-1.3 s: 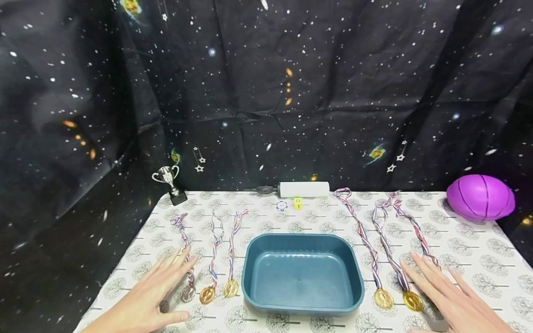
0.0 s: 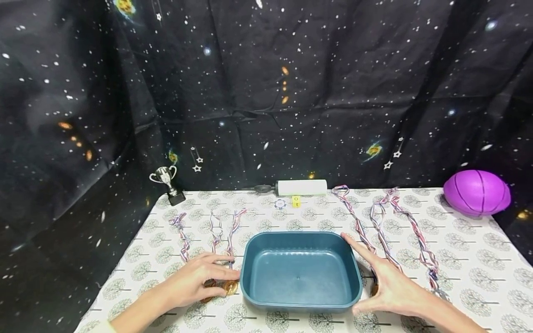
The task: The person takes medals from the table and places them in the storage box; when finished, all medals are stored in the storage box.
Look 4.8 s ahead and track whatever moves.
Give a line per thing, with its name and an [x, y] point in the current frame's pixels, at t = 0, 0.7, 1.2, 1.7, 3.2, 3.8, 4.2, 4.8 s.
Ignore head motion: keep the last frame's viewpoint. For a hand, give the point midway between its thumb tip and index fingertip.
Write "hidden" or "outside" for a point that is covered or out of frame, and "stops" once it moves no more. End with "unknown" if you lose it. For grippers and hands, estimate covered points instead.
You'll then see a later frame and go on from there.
small gold medal with striped ribbon: [231, 287] [227, 287] [224, 264] [218, 218] [250, 187] [265, 240] [282, 272] [313, 284]
left hand: [232, 282] [230, 283] [220, 258] [209, 213] [240, 184] [259, 232] [277, 262] [304, 275]

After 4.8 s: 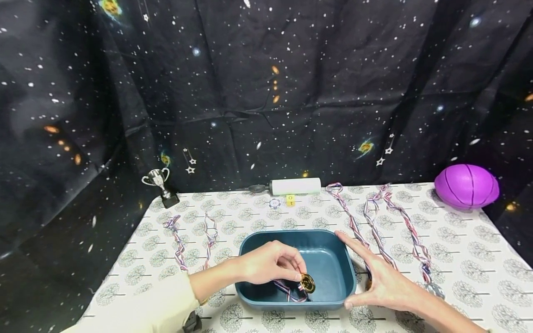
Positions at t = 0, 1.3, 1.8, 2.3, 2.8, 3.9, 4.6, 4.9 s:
small gold medal with striped ribbon: [307, 282] [326, 261] stops
left hand: [299, 274] [316, 257] [318, 259] [318, 259] [304, 252] [239, 249] [210, 275] [207, 281]

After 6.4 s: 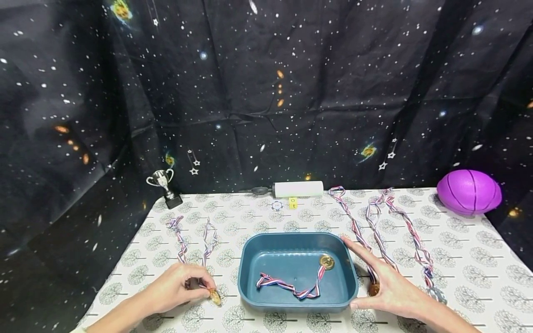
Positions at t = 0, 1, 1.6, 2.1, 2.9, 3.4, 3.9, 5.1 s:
bronze-gold medal with striped ribbon: [216, 297] [211, 225] [220, 186] [232, 170] [245, 193] [272, 243] [309, 271] [321, 259]
left hand: [211, 288] [205, 223] [216, 191] [225, 175] [240, 194] [264, 239] [298, 266] [310, 258]

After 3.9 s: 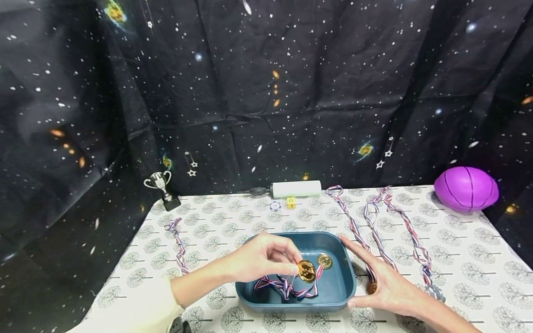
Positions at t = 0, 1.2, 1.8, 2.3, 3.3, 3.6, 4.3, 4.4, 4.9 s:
bronze-gold medal with striped ribbon: [306, 271] [319, 259] stops
left hand: [295, 266] [309, 258] [308, 259] [305, 254] [252, 250] [247, 260] stops
right hand: [339, 266] [339, 266] [339, 265] [346, 263] [375, 275] [372, 281] [368, 285] stops

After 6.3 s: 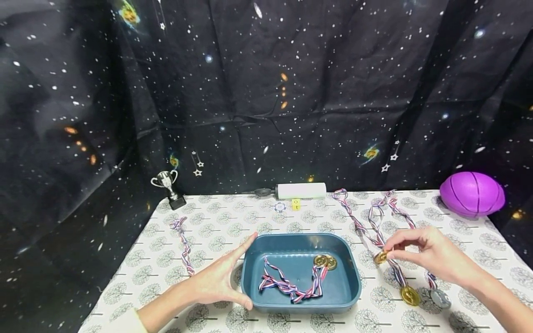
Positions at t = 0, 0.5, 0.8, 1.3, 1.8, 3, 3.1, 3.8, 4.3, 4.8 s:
gold medal with long striped ribbon: [381, 257] [378, 206] [369, 173] [358, 130] [330, 95] [268, 182] [273, 195] [307, 241] [315, 251] [315, 257]
right hand: [381, 252] [378, 203] [372, 172] [359, 132] [331, 101] [269, 188] [275, 200] [308, 239] [314, 247] [313, 250]

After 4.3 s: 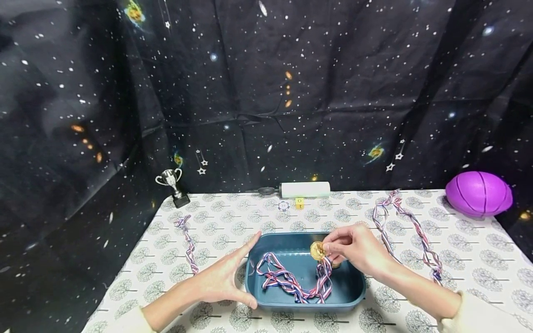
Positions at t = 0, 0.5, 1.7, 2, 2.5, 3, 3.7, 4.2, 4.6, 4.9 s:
right hand: [318, 246] [317, 249] [317, 239] [327, 221] [367, 225] [399, 270] [401, 288] [404, 288] [401, 291] [397, 288]

